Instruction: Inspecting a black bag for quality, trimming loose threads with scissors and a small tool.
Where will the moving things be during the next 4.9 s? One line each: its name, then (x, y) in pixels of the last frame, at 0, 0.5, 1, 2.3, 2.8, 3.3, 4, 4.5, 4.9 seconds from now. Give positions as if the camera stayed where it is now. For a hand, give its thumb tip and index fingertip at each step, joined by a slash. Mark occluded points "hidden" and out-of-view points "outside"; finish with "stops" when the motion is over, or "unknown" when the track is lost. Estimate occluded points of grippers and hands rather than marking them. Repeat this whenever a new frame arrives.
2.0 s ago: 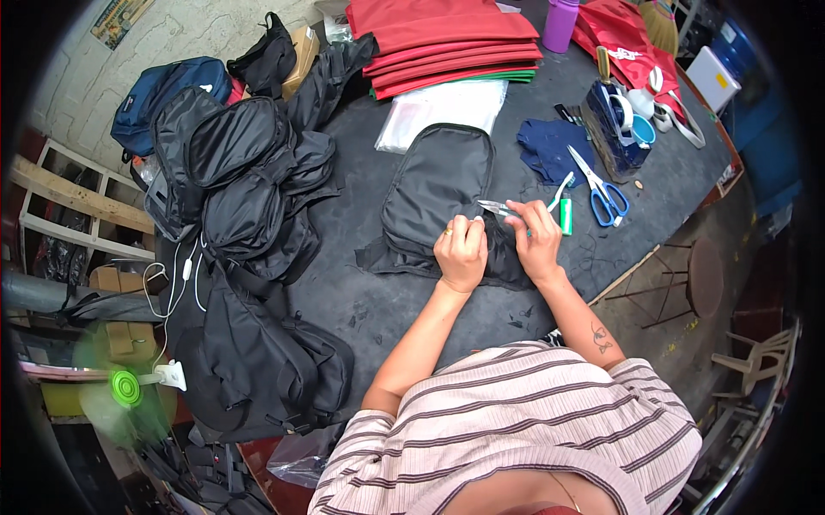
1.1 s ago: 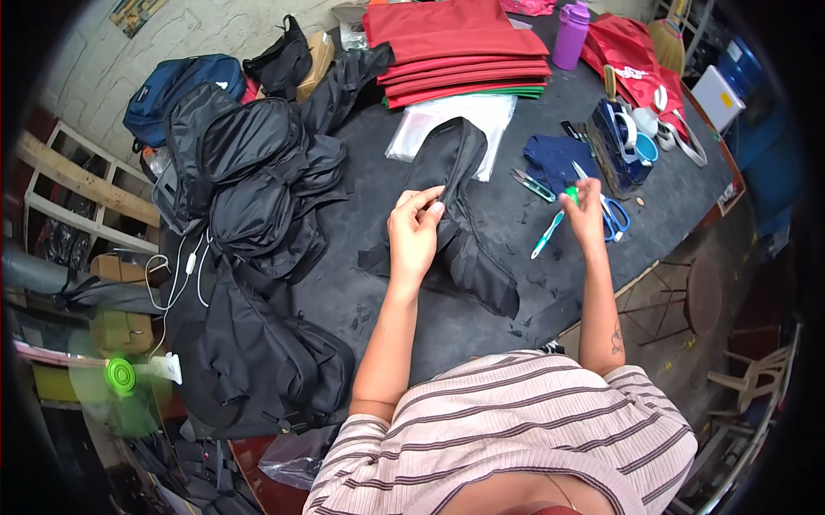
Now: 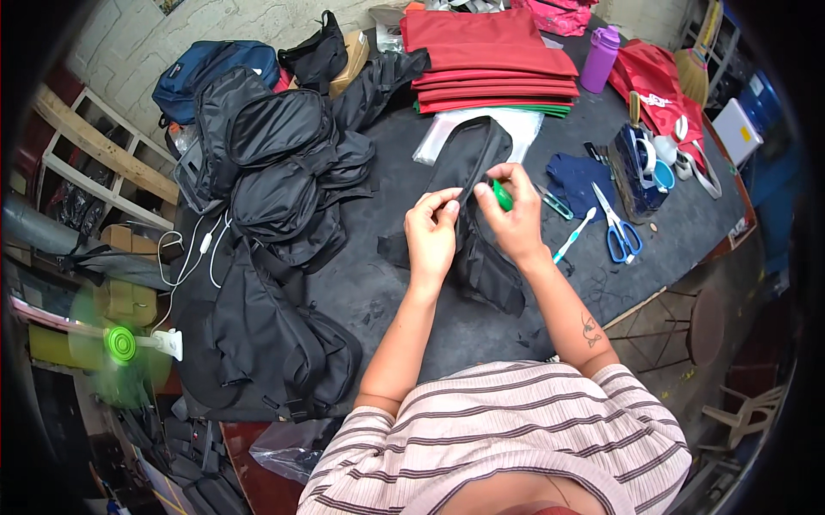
black Yamaha sling bag: (469, 206) (472, 209) (471, 211) (468, 221) (467, 223) (466, 230) (465, 213) stops
green lighter: (501, 194) (500, 203) (492, 208) (488, 212) (495, 199) (503, 177) (531, 239) (533, 234) (535, 229)
left hand: (455, 203)/(458, 191) (460, 204)/(463, 192) (458, 202)/(461, 192) (459, 205)/(454, 198) (461, 203)/(451, 197) (470, 213)/(459, 200) (502, 248)/(499, 254) (498, 247)/(495, 254) (489, 239)/(490, 231)
right hand: (482, 187)/(499, 179) (482, 198)/(499, 184) (473, 202)/(490, 192) (472, 208)/(486, 198) (470, 199)/(492, 189) (482, 171)/(493, 157) (517, 237)/(531, 229) (511, 226)/(522, 233) (530, 198)/(515, 218)

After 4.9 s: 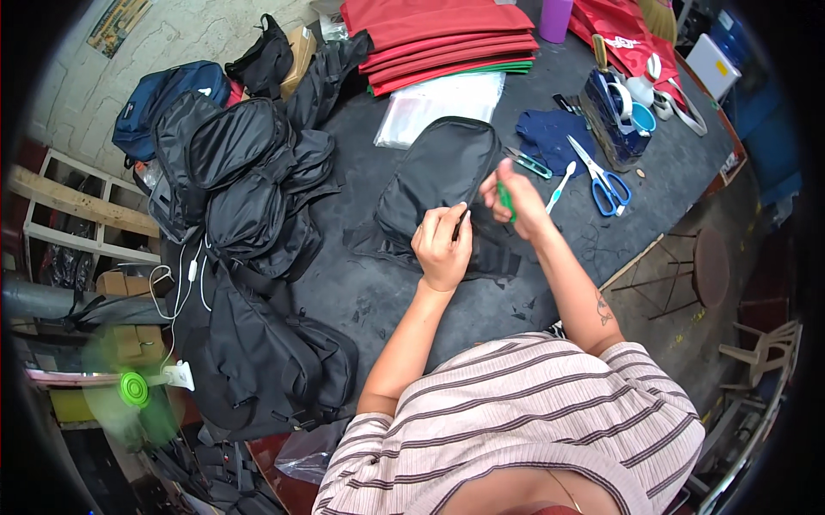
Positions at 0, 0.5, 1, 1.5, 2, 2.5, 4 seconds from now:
black Yamaha sling bag: (434, 193) (408, 147) (406, 184) (397, 203) (392, 159) (387, 170) (374, 173)
green thread snips: (530, 164) (530, 164) (530, 164) (530, 164) (535, 160) (462, 167) (399, 141)
green lighter: (505, 201) (504, 269) (459, 420) (566, 247) (582, 235) stops
left hand: (465, 215)/(464, 207) (431, 213)/(407, 174) (425, 222)/(417, 207) (368, 214)/(373, 217) (406, 181)/(409, 186) (375, 186)/(375, 193) (371, 199)/(347, 171)
right hand: (502, 164)/(490, 187) (450, 173)/(452, 137) (452, 212)/(462, 192) (551, 203)/(564, 190) (543, 167)/(546, 162) (472, 181)/(476, 151) (421, 143)/(397, 165)

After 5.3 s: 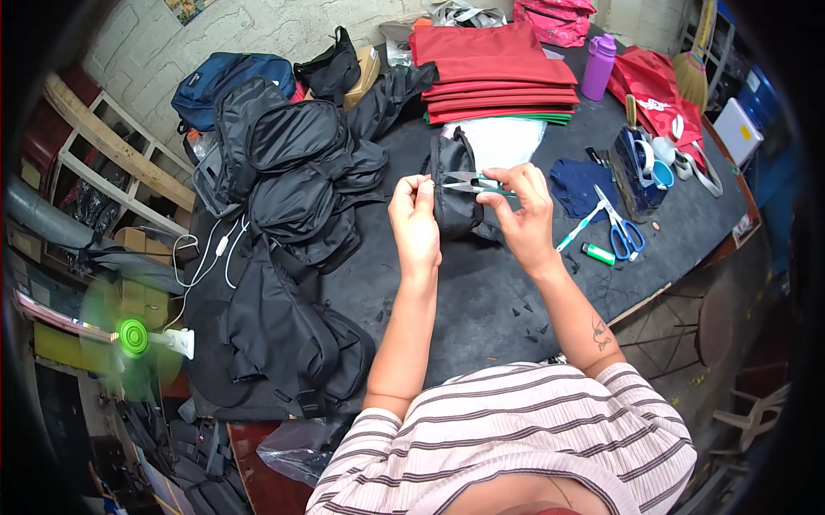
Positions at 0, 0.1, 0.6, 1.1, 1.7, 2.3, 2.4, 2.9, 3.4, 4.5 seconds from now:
black Yamaha sling bag: (455, 191) (454, 192) (437, 190) (452, 192) (457, 194) (452, 211) (447, 228) (477, 179) (454, 233) (527, 268)
green thread snips: (474, 184) (464, 186) (444, 191) (474, 173) (487, 175) (496, 209) (497, 256) (568, 249) (603, 242) (603, 242)
left hand: (427, 180)/(434, 183) (422, 181)/(428, 187) (405, 185)/(409, 191) (419, 199)/(412, 188) (438, 199)/(435, 190) (402, 175)/(423, 190) (401, 174)/(413, 203) (446, 187)/(435, 193) (499, 234)/(475, 215) (468, 200)/(476, 173)
right hand: (484, 196)/(490, 174) (477, 196)/(482, 177) (458, 199)/(464, 183) (467, 186)/(473, 181) (470, 182)/(473, 183) (475, 222)/(487, 218) (481, 275)/(494, 265) (560, 264)/(569, 245) (516, 232)/(512, 204) (496, 272)/(489, 260)

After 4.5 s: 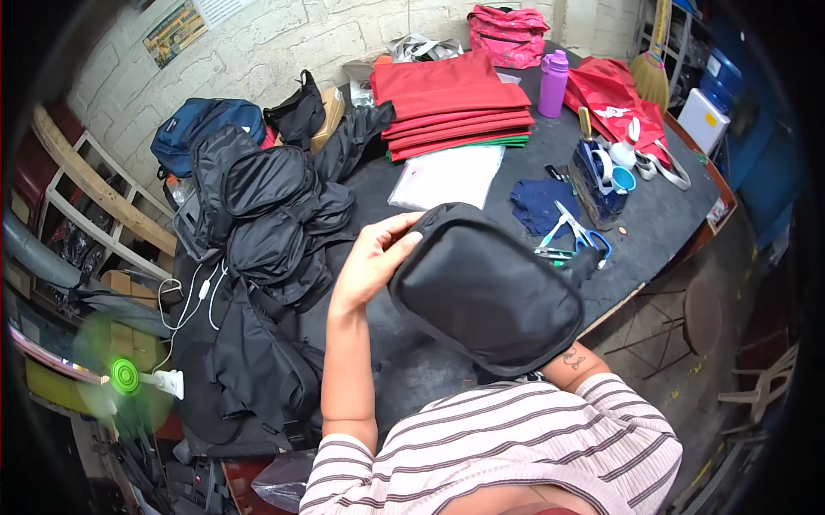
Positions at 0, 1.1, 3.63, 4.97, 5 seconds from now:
black Yamaha sling bag: (487, 290) (460, 237) (412, 278) (400, 278) (396, 278)
left hand: (418, 233)/(425, 206) (500, 259)/(483, 231) (433, 256)/(436, 249) (414, 288)/(419, 275) (411, 286)/(417, 274)
right hand: (461, 298)/(454, 287) (448, 262)/(447, 245) (486, 204)/(474, 223) (468, 219)/(469, 225) (473, 214)/(474, 219)

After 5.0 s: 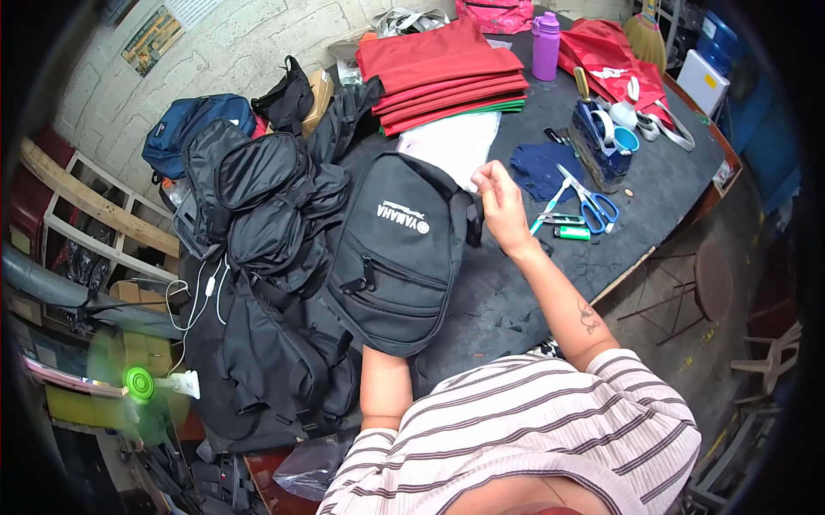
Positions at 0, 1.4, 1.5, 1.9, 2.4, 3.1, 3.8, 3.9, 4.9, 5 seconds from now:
black Yamaha sling bag: (400, 254) (420, 266) (430, 261) (394, 204) (407, 184) (439, 174) (408, 175) (403, 210) (431, 253) (431, 253)
left hand: (417, 260)/(421, 247) (414, 273)/(412, 261) (415, 274)/(413, 263) (416, 236)/(412, 228) (413, 229)/(430, 235) (388, 223)/(394, 211) (329, 191)/(371, 171) (323, 144)/(372, 143) (358, 174)/(357, 158) (398, 178)/(403, 162)
right hand: (473, 181)/(475, 187) (463, 178)/(449, 196) (465, 160)/(456, 184) (462, 225)/(459, 281) (458, 247)/(443, 199) (509, 176)/(488, 178) (479, 208)/(450, 168) (473, 175)/(463, 165) (452, 171)/(465, 169) (452, 204)/(471, 199)

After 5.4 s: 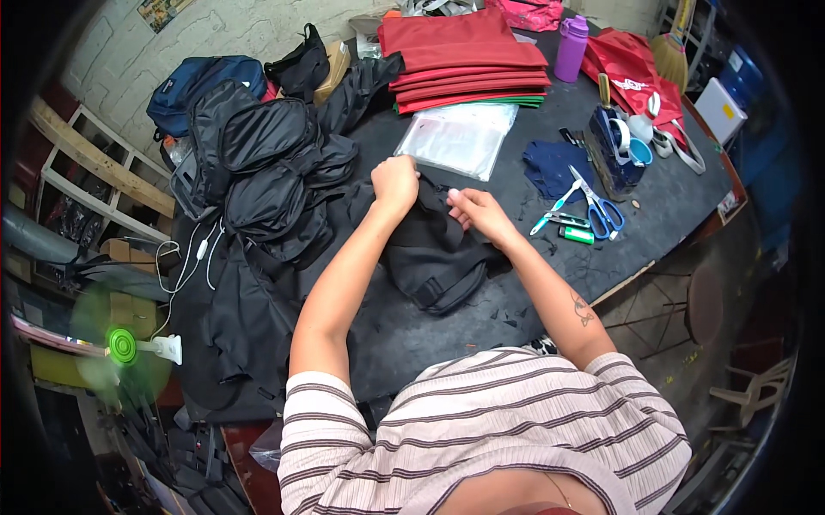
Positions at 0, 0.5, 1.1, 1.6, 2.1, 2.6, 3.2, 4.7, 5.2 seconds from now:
black Yamaha sling bag: (432, 242) (400, 162) (400, 157) (403, 159) (440, 147) (439, 145) (436, 165) (456, 245) (420, 169)
left hand: (411, 172)/(408, 171) (441, 166)/(420, 158) (355, 85)/(366, 94) (357, 93)/(361, 99) (461, 121)/(463, 97) (459, 144)/(454, 131) (445, 198)/(427, 171) (400, 132)/(426, 111) (425, 83)/(433, 102)
right hand: (448, 196)/(449, 207) (430, 186)/(427, 198) (500, 169)/(512, 150) (388, 197)/(410, 196) (434, 157)/(422, 161) (451, 166)/(443, 150) (438, 224)/(430, 218) (471, 55)/(462, 41) (456, 180)/(468, 156)

